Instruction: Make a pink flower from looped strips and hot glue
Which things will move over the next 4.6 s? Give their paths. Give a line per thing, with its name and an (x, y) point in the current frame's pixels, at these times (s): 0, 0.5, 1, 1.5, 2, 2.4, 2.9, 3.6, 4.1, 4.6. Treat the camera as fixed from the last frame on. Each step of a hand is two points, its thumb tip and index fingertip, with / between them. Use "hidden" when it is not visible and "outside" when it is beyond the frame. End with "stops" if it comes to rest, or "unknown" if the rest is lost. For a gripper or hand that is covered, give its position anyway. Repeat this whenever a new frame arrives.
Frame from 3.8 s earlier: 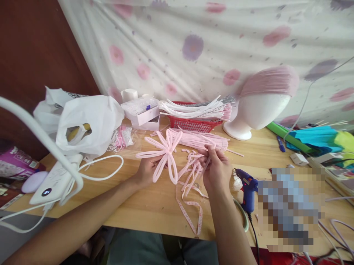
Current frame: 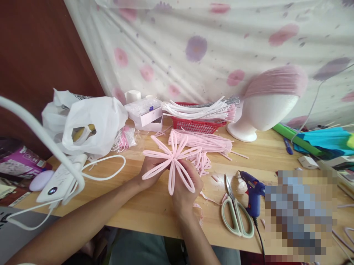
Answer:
left hand: (173, 163)/(174, 170) (172, 160)/(171, 171) (173, 160)/(169, 168) (173, 161)/(171, 169) (174, 161)/(169, 169) (173, 161)/(167, 171) (173, 161)/(166, 171) (174, 160)/(169, 170) (173, 161)/(167, 170) (174, 161)/(166, 171)

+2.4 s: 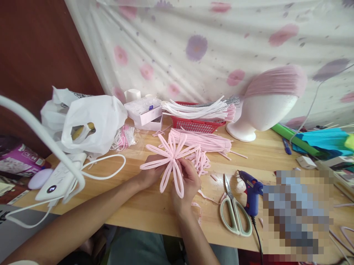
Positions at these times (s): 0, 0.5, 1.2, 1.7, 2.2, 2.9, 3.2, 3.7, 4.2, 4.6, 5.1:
left hand: (172, 160)/(166, 170) (173, 160)/(165, 170) (173, 160)/(168, 169) (172, 160)/(166, 169) (173, 160)/(165, 170) (173, 160)/(165, 170) (172, 160)/(165, 170) (172, 161)/(165, 170) (173, 161)/(168, 170) (172, 161)/(170, 168) (176, 161)/(173, 166)

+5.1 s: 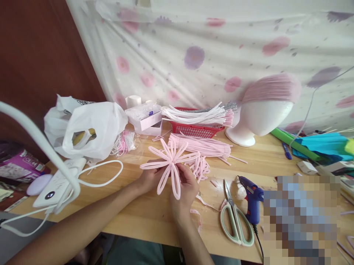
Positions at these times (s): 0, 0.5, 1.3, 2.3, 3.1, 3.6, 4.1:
pink looped pipe-cleaner flower: (172, 162) (172, 163) (171, 160) (165, 153) (163, 150) (166, 151) (166, 153)
pink pipe-cleaner petal: hidden hidden hidden (197, 161) (195, 161) (211, 156) hidden
left hand: (174, 166)/(171, 172) (172, 166)/(170, 172) (170, 163)/(168, 169) (165, 159)/(167, 157) (163, 158)/(165, 156) (164, 159)/(167, 158) (166, 160)/(167, 160)
right hand: (174, 170)/(172, 165) (174, 170)/(173, 165) (172, 171)/(172, 162) (177, 169)/(174, 163) (197, 166)/(197, 170) (207, 164)/(207, 163) unknown

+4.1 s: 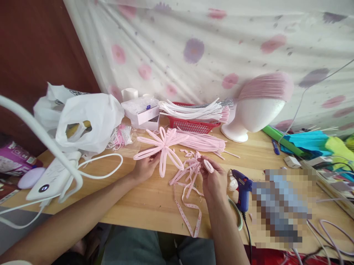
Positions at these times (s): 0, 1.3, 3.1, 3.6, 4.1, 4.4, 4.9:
pink looped pipe-cleaner flower: (164, 147) (165, 148) (170, 155) stops
pink pipe-cleaner petal: hidden (209, 153) (188, 151) stops
left hand: (164, 154)/(165, 154) (166, 156)/(164, 162) (169, 160)/(166, 167) (170, 163)/(171, 165) (167, 164)/(172, 162) (167, 165)/(170, 165) (167, 163)/(170, 165)

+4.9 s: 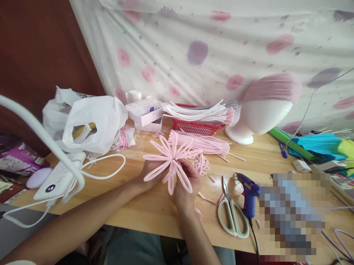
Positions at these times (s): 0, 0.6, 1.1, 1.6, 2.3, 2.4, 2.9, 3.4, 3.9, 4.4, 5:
pink pipe-cleaner petal: (191, 154) (189, 152) (189, 151) (201, 158) (250, 225) (259, 225) stops
blue hot glue gun: (250, 189) (250, 189) (250, 189) (250, 189) (250, 189) (250, 189) (252, 188) (227, 182) (202, 178) stops
right hand: (176, 165)/(176, 162) (176, 163)/(176, 162) (177, 163)/(178, 161) (197, 165)/(198, 165) (239, 199)/(240, 199) (250, 205)/(259, 204) (242, 183)/(244, 191) (212, 183)/(207, 185) (194, 181)/(194, 187) stops

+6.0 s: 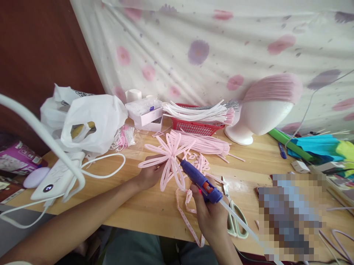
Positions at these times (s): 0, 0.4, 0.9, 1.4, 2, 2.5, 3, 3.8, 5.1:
blue hot glue gun: (203, 183) (203, 180) (227, 192) (260, 186) (250, 186) stops
pink pipe-cleaner petal: hidden hidden hidden (196, 181) (196, 181) (199, 179) (215, 221) (191, 157) (191, 154)
right hand: (194, 185)/(196, 192) (194, 182)/(196, 190) (212, 192)/(212, 186) (250, 185)/(248, 186) (248, 199)/(258, 203) (203, 175)/(202, 182) (209, 198)/(211, 211) (183, 170)/(177, 167) (177, 169)/(175, 166)

